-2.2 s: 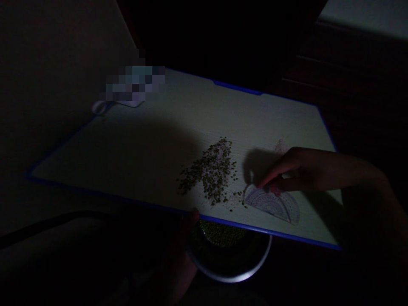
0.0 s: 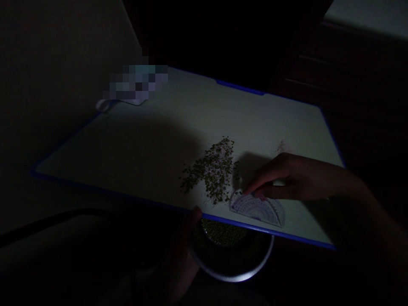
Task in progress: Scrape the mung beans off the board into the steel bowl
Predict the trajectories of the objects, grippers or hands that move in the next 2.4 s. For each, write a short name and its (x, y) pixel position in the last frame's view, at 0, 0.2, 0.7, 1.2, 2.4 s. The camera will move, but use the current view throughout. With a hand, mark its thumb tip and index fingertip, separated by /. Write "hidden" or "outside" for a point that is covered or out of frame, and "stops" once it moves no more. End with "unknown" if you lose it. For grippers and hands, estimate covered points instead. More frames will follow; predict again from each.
clear plastic protractor: (257, 208) (257, 207) (258, 209) (257, 217) (271, 187)
right hand: (258, 201)/(243, 201) (261, 198)/(245, 196) (259, 201)/(244, 199) (258, 209)/(242, 210) (274, 175)/(264, 174)

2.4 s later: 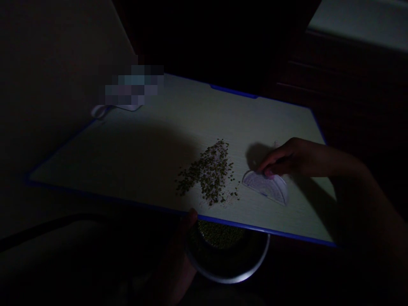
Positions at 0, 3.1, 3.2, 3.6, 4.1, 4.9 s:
clear plastic protractor: (265, 186) (260, 201) (262, 200) (263, 192) (257, 200) (260, 201)
right hand: (267, 174)/(258, 174) (259, 190)/(248, 194) (261, 192)/(250, 196) (262, 183)/(251, 186) (258, 191)/(246, 194) (258, 193)/(246, 197)

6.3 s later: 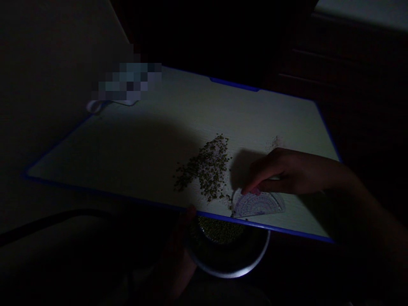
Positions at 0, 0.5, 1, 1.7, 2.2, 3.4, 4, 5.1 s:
clear plastic protractor: (256, 204) (254, 201) (256, 200) (252, 201) (251, 206) (256, 205) (258, 205) (265, 208)
right hand: (255, 196)/(243, 199) (253, 193)/(241, 197) (255, 191)/(243, 195) (253, 192)/(241, 196) (251, 196)/(238, 202) (257, 193)/(245, 200) (257, 195)/(245, 201) (263, 197)/(252, 203)

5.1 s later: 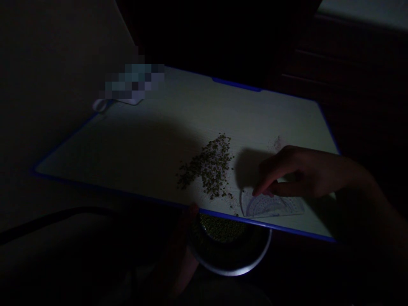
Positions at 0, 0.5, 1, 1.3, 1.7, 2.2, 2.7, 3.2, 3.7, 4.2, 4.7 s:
clear plastic protractor: (267, 206) (259, 206) (263, 185) (264, 189) (265, 195) (264, 201) (274, 199) (278, 211) (261, 217) (261, 202) (259, 209)
left hand: (196, 200)/(198, 211) (196, 202)/(201, 206) (196, 202)/(201, 205) (195, 202)/(202, 203) (196, 202)/(202, 206) (195, 203)/(201, 204) (195, 202)/(199, 206) (196, 203)/(201, 205) (197, 203)/(203, 206) stops
right hand: (265, 195)/(254, 201) (258, 196)/(246, 201) (263, 176)/(253, 178) (264, 181)/(253, 183) (265, 186)/(253, 191) (263, 190)/(251, 197) (275, 192)/(264, 195) (274, 199)/(268, 204) (260, 207)/(254, 212) (260, 190)/(255, 194) (257, 198)/(249, 201)

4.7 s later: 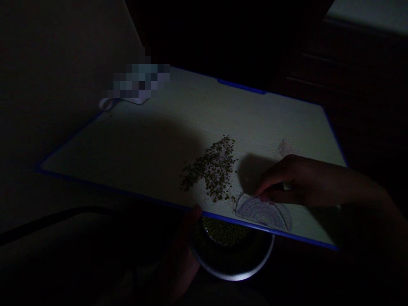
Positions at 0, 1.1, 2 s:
clear plastic protractor: (263, 212) (260, 216) (258, 167)
right hand: (262, 202)/(252, 204) (259, 206)/(250, 209) (267, 155)/(260, 157)

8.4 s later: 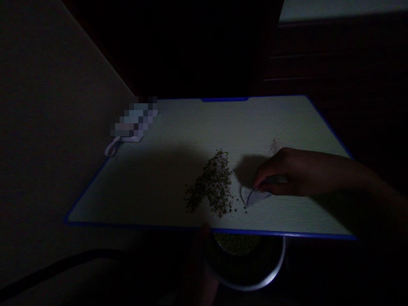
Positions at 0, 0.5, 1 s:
clear plastic protractor: (258, 195) (256, 198) (262, 210)
right hand: (263, 190)/(254, 194) (261, 194)/(252, 199) (264, 208)/(259, 214)

